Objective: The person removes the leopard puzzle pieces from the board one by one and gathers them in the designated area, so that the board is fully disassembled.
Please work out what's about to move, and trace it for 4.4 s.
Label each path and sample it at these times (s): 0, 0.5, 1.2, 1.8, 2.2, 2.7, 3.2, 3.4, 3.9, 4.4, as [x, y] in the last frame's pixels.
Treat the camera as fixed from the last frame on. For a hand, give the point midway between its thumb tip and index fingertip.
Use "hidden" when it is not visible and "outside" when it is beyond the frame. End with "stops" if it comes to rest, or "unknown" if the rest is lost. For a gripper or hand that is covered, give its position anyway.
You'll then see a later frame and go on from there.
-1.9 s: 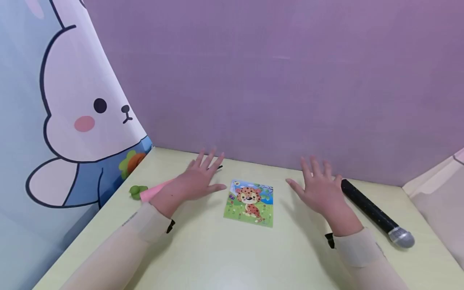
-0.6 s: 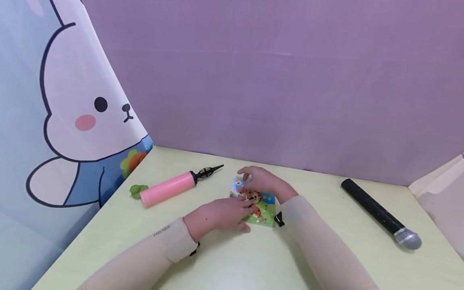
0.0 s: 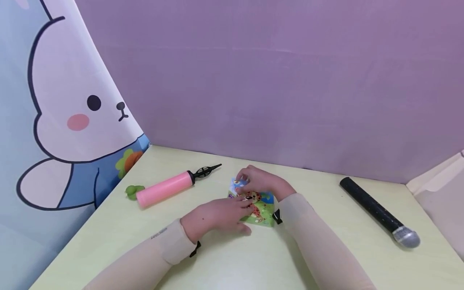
corner puzzle piece with sky, bee and leopard ear: [239, 184] [238, 185] [238, 185] [238, 184] [239, 184] [242, 181] [263, 175] [273, 178] [290, 189] [289, 193]
right hand: [235, 187] [235, 187] [235, 188] [235, 186] [235, 184] [239, 177] [260, 171] [271, 173] [287, 186] [287, 190]

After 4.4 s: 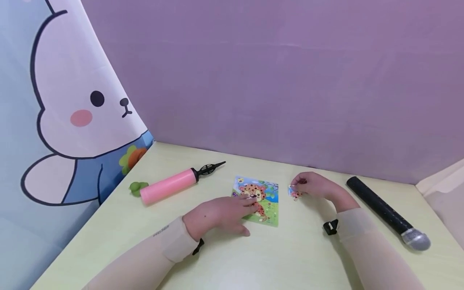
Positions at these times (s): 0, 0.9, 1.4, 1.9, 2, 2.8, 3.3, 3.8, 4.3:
right hand: [291, 189] [267, 175] [251, 181] [250, 184] stops

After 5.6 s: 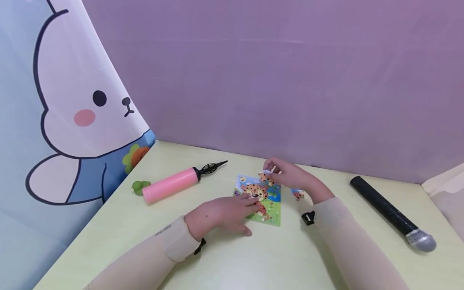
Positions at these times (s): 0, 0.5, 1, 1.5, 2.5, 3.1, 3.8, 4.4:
edge puzzle piece with leopard's spotted forehead: [266, 177] [306, 178] [317, 195] stops
right hand: [264, 174] [303, 175] [312, 191] [308, 192] [286, 176] [268, 188] stops

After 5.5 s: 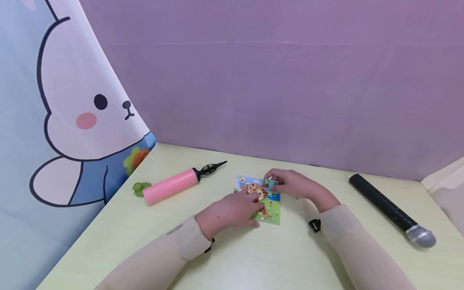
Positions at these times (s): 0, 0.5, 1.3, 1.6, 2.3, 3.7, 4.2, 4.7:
corner puzzle piece with blue sky and blossoms: [270, 184] [289, 181] [333, 192] [334, 196] stops
left hand: [261, 217] [260, 217] [260, 217] [260, 217] [260, 216] [241, 191] stops
right hand: [267, 185] [285, 179] [328, 188] [330, 195] [329, 196] [258, 181] [242, 185] [240, 192]

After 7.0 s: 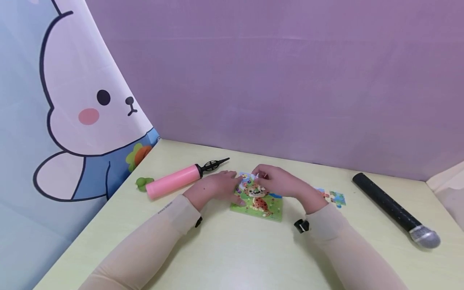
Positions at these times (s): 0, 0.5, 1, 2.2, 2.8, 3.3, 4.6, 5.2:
edge puzzle piece with grass and leopard cheek: [252, 180] [282, 176] [300, 195] [298, 201] stops
right hand: [252, 179] [279, 173] [297, 193] [293, 201] [294, 201] [274, 187] [253, 192] [253, 193]

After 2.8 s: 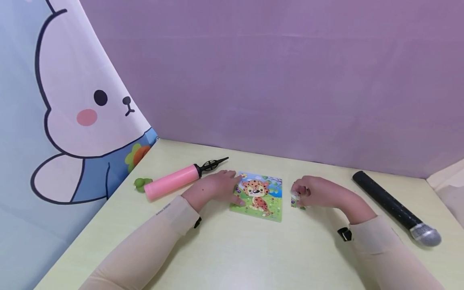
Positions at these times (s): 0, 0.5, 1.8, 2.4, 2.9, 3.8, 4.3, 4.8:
center puzzle piece with leopard's face: [255, 192] [255, 192] [255, 191] [255, 190] [255, 189] [296, 178] [322, 206] [319, 207]
right hand: [294, 201] [274, 187] [253, 192] [253, 193] [251, 193] [288, 180] [315, 202] [314, 203]

